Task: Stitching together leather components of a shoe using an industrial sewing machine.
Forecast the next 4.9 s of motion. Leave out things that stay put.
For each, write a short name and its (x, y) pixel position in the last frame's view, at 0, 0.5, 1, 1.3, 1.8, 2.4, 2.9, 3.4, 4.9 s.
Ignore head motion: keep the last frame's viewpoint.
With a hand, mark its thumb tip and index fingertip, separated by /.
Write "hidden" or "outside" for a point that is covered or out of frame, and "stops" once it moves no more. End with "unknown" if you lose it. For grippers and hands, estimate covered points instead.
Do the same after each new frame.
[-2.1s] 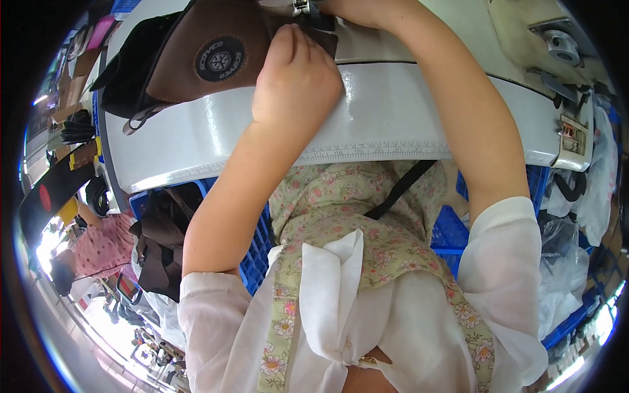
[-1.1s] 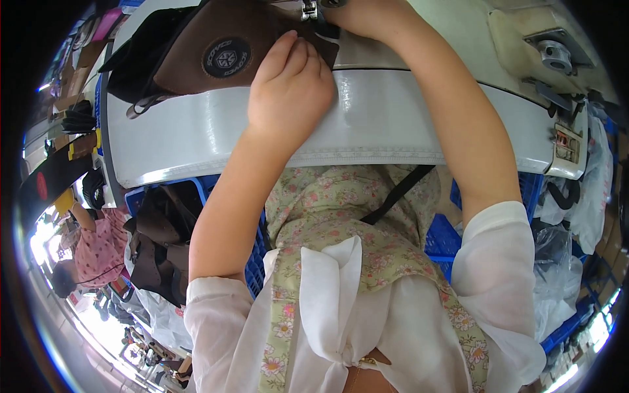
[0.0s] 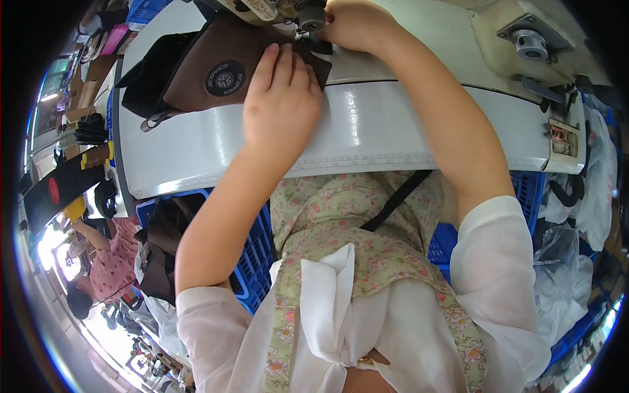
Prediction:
brown leather shoe upper with round logo: (216, 69) (225, 64) (227, 69) (226, 66) (223, 66) (218, 68) (218, 67) (222, 63) (242, 57)
small black webbing tab: (320, 46) (322, 47) (322, 47) (320, 45) (321, 44) (320, 37) (322, 32) stops
left hand: (301, 88)/(304, 69) (241, 86)/(270, 44) (239, 86)/(265, 51) (227, 81)/(258, 46) (226, 77)/(258, 43) (231, 79)/(261, 45) (243, 74)/(258, 50) (240, 67)/(257, 43) (238, 62)/(255, 40)
right hand: (323, 30)/(330, 31) (318, 32)/(326, 35) (324, 32)/(334, 30) (323, 29)/(334, 28) (326, 31)/(336, 29) (348, 45)/(326, 43) (352, 47)/(328, 41) (342, 44)/(329, 40) (350, 46)/(327, 40)

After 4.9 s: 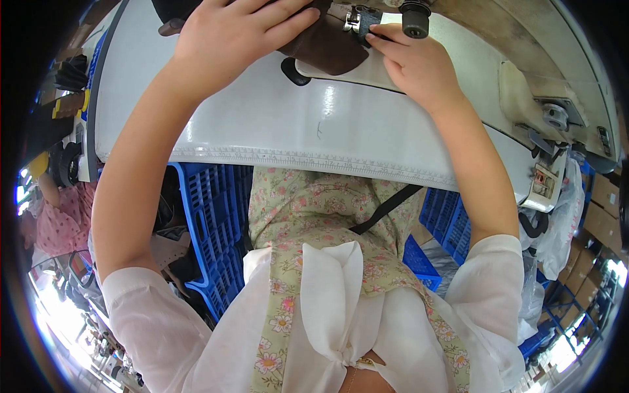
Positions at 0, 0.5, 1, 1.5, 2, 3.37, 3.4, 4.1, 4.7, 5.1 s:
brown leather shoe upper with round logo: (290, 25) (308, 27) (318, 31) (320, 30) (316, 25) outside outside outside outside outside
small black webbing tab: (369, 25) (370, 23) (370, 21) (369, 20) (371, 20) (358, 23) (357, 23) (358, 25) (355, 28) (357, 23)
left hand: (282, 27)/(312, 12) (273, 22)/(305, 8) (271, 16)/(305, 2) (272, 6)/outside outside (314, 62)/(320, 53) (312, 61)/(319, 52) (319, 54)/(338, 38) (327, 53)/(330, 44) (316, 59)/(338, 40)

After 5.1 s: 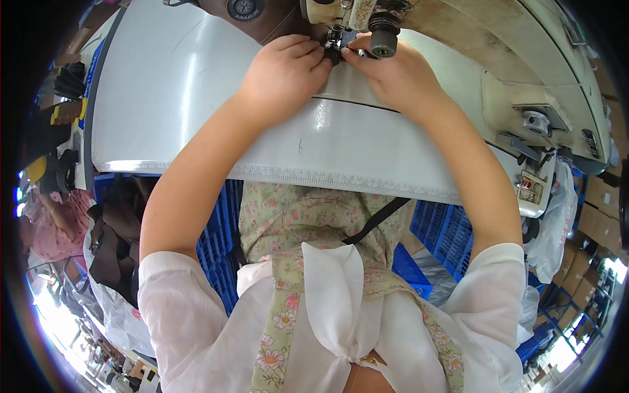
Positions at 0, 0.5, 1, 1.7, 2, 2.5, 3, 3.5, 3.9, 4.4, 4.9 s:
brown leather shoe upper with round logo: (258, 14) (270, 21) (280, 23) (285, 20) (287, 18) (301, 15) (287, 11) (286, 7) (282, 3) outside outside
left hand: (305, 77)/(327, 57) (306, 75)/(327, 56) (306, 71)/(327, 52) (314, 65)/(322, 53) (318, 62)/(319, 54) (318, 61)/(319, 52) (303, 53)/(320, 41) (306, 48)/(321, 41) (305, 53)/(316, 41) (306, 58)/(317, 48) (311, 66)/(314, 58)
right hand: (369, 65)/(344, 55) (371, 67)/(345, 54) (368, 67)/(344, 51) (363, 66)/(350, 52) (365, 63)/(349, 50) (368, 63)/(352, 51) (362, 61)/(349, 52) (371, 64)/(349, 49) (372, 65)/(350, 50) (370, 71)/(359, 58) (366, 73)/(362, 59)

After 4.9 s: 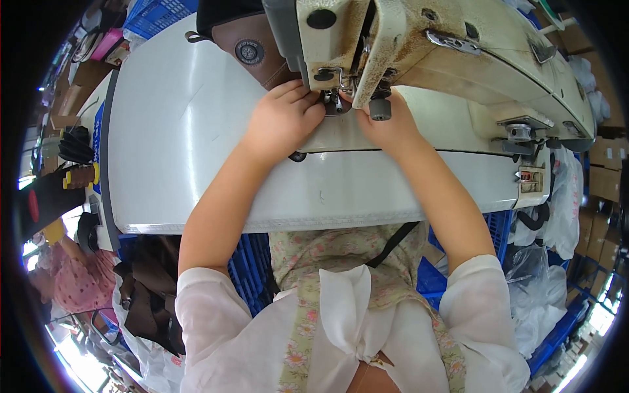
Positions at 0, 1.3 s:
right hand: (360, 113)/(355, 101) (364, 122)/(358, 114)

